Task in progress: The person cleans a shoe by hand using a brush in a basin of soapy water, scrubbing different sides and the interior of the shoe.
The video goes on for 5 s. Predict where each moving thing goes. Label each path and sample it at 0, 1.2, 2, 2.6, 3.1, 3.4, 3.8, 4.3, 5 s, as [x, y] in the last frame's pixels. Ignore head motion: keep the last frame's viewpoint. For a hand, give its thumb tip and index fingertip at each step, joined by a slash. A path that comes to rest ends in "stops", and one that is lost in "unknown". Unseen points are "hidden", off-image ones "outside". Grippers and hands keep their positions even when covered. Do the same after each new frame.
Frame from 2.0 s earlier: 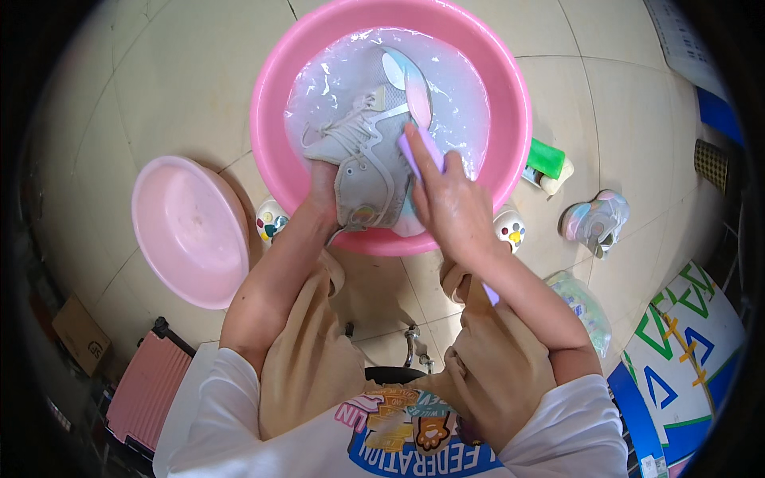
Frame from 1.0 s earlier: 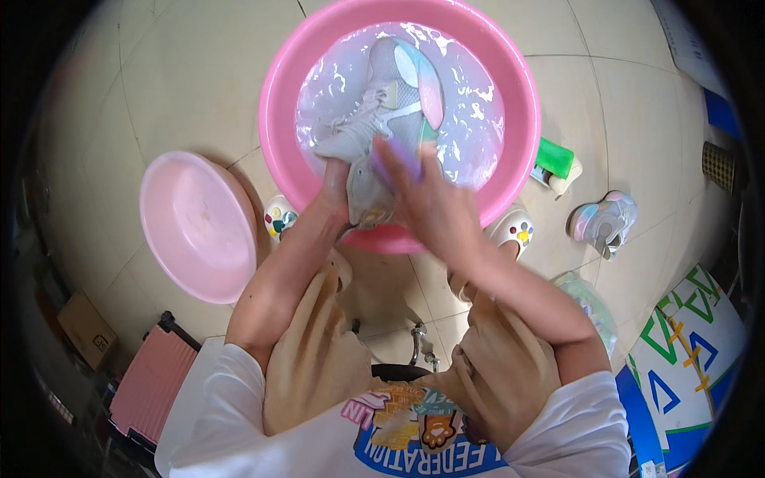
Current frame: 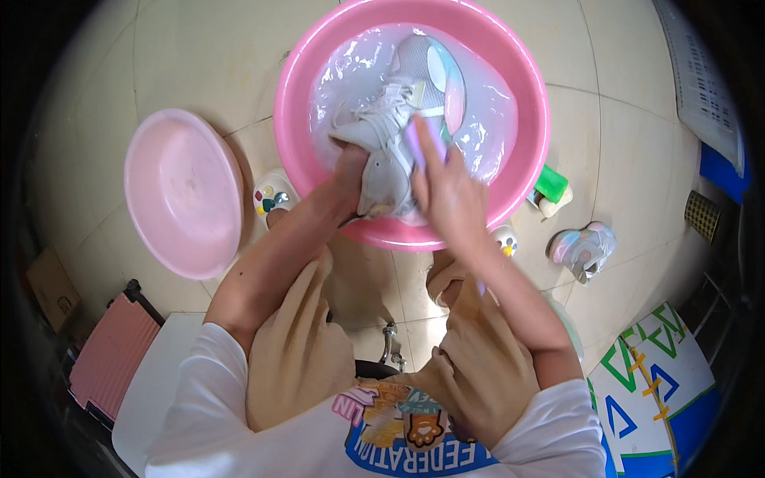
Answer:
grey sneaker with pastel sole: [400, 122] [412, 138] [409, 136] [423, 115] [418, 115] [421, 115] [417, 134] [408, 138] [398, 129]
purple scrub brush: [430, 155] [488, 126] [481, 124] [407, 121] [406, 158] [405, 147] [440, 119] [495, 131] [445, 129]
left hand: [379, 120]/[412, 125] [392, 168]/[420, 162] [403, 176]/[407, 143] [399, 159]/[403, 122] [393, 157]/[399, 142] [398, 158]/[404, 140] [410, 157]/[413, 138] [389, 133]/[388, 113] [407, 137]/[414, 126]
right hand: [421, 162]/[421, 113] [473, 114]/[478, 89] [469, 117]/[491, 84] [401, 132]/[396, 78] [393, 179]/[387, 121] [406, 158]/[402, 100] [433, 129]/[439, 80] [486, 120]/[502, 91] [443, 129]/[442, 87]

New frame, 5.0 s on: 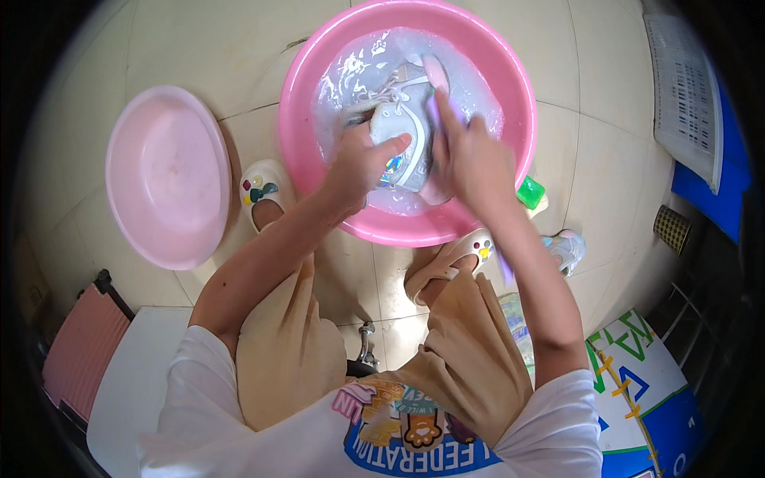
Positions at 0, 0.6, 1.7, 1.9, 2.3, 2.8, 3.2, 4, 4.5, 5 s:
grey sneaker with pastel sole: [403, 129] [428, 113] [432, 82] [425, 82] [407, 69] [379, 66] [385, 65] [408, 84] [396, 68] [381, 83]
purple scrub brush: [447, 134] [478, 208] [445, 83] [468, 163] [433, 186] [426, 106] [439, 105] [464, 116] [449, 94] [451, 91]
left hand: [412, 137]/[418, 128] [395, 91]/[414, 96] [391, 89]/[424, 91] [359, 71]/[400, 69] [380, 64]/[398, 56] [335, 64]/[369, 59] [349, 59]/[366, 52] [369, 64]/[394, 58] [367, 64]/[392, 57] [349, 81]/[372, 71]
right hand: [445, 134]/[449, 95] [456, 152]/[468, 129] [441, 114]/[432, 47] [465, 176]/[475, 117] [449, 131]/[466, 120] [411, 98]/[449, 61] [422, 107]/[451, 61] [466, 111]/[468, 72] [428, 71]/[472, 46] [446, 65]/[477, 54]

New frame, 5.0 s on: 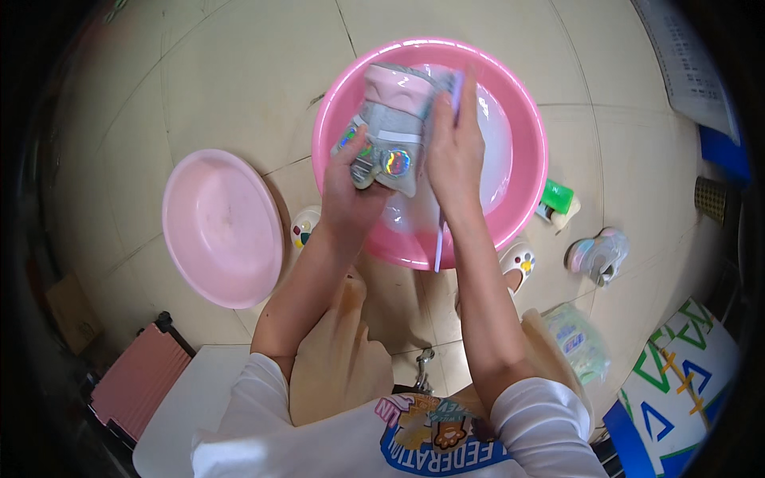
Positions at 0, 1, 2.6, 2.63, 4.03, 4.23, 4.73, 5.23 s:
grey sneaker with pastel sole: [391, 127] [378, 122] [408, 137] [411, 139] [409, 142] [436, 160] [463, 144] [472, 136]
purple scrub brush: [453, 119] [441, 150] [450, 158] [445, 155] [469, 218] [530, 199] [566, 166] [621, 189]
left hand: [363, 131]/[381, 118] [324, 125]/[351, 110] [385, 119]/[415, 116] [386, 121]/[416, 118] [379, 123]/[462, 118] [397, 124]/[481, 118] [301, 98]/[444, 74] [293, 97]/[452, 71]
right hand: [439, 98]/[469, 78] [434, 142]/[462, 129] [438, 152]/[474, 129] [430, 155]/[468, 127] [454, 220]/[507, 122] [510, 200]/[566, 123] [530, 179]/[599, 96] [634, 160]/[646, 116]

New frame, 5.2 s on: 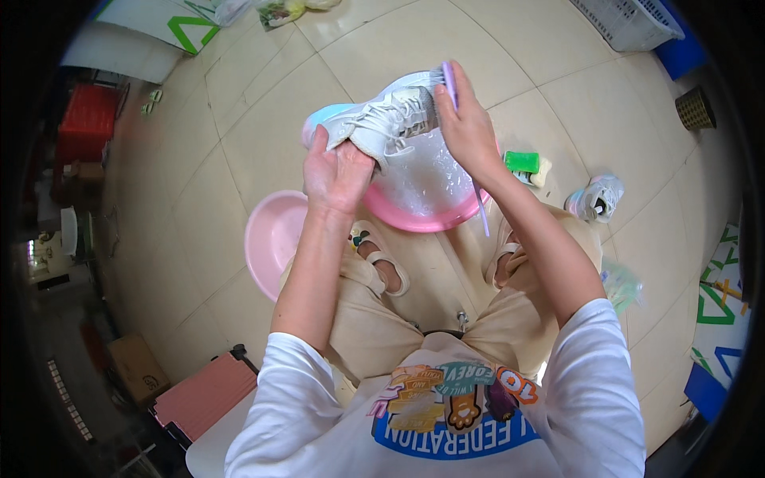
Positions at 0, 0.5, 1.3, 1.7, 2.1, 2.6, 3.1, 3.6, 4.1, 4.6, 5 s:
grey sneaker with pastel sole: [377, 119] [411, 104] [415, 107] [425, 102] [432, 110] [439, 133] [447, 134] [437, 143] [436, 136] stops
purple scrub brush: [454, 105] [502, 102] [498, 94] [501, 94] [492, 92] [492, 104] [496, 102] [461, 95] [499, 105] [465, 103] [456, 101]
left hand: [319, 124]/[361, 103] [332, 127]/[369, 106] [359, 114]/[385, 101] [375, 111]/[395, 101] [399, 115]/[413, 115] [419, 122]/[435, 122] [448, 118]/[451, 116] [460, 118]/[458, 120] stops
right hand: [435, 90]/[452, 68] [503, 57]/[494, 84] [482, 57]/[486, 77] [494, 49]/[486, 70] [467, 67]/[478, 79] [467, 94]/[483, 100] [477, 98]/[494, 96] [477, 109]/[448, 89] [493, 121]/[472, 99] [474, 117]/[455, 96] [467, 117]/[446, 96]

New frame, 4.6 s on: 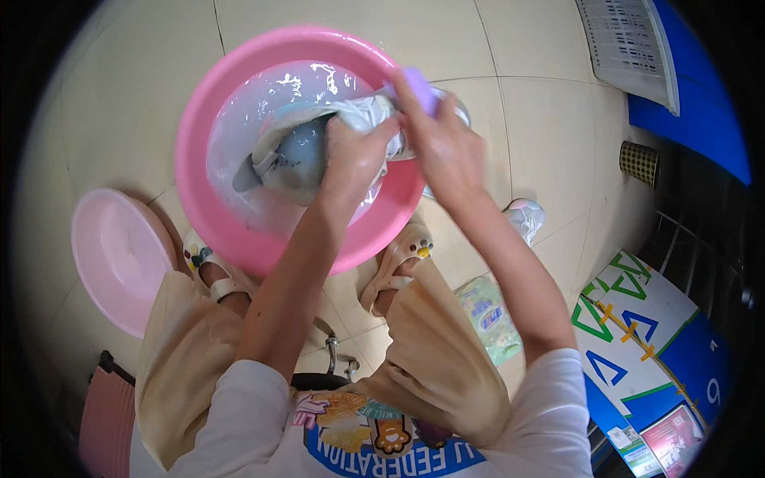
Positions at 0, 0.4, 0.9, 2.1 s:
grey sneaker with pastel sole: [353, 137] [353, 134] [351, 135] [380, 150]
purple scrub brush: [421, 100] [407, 90] [437, 86] [446, 158]
left hand: [398, 117]/[392, 111] [395, 116]/[390, 107] [394, 126]/[385, 114] [411, 136]/[407, 128]
right hand: [424, 127]/[410, 83] [412, 123]/[393, 76] [433, 111]/[418, 75] [441, 170]/[450, 129]

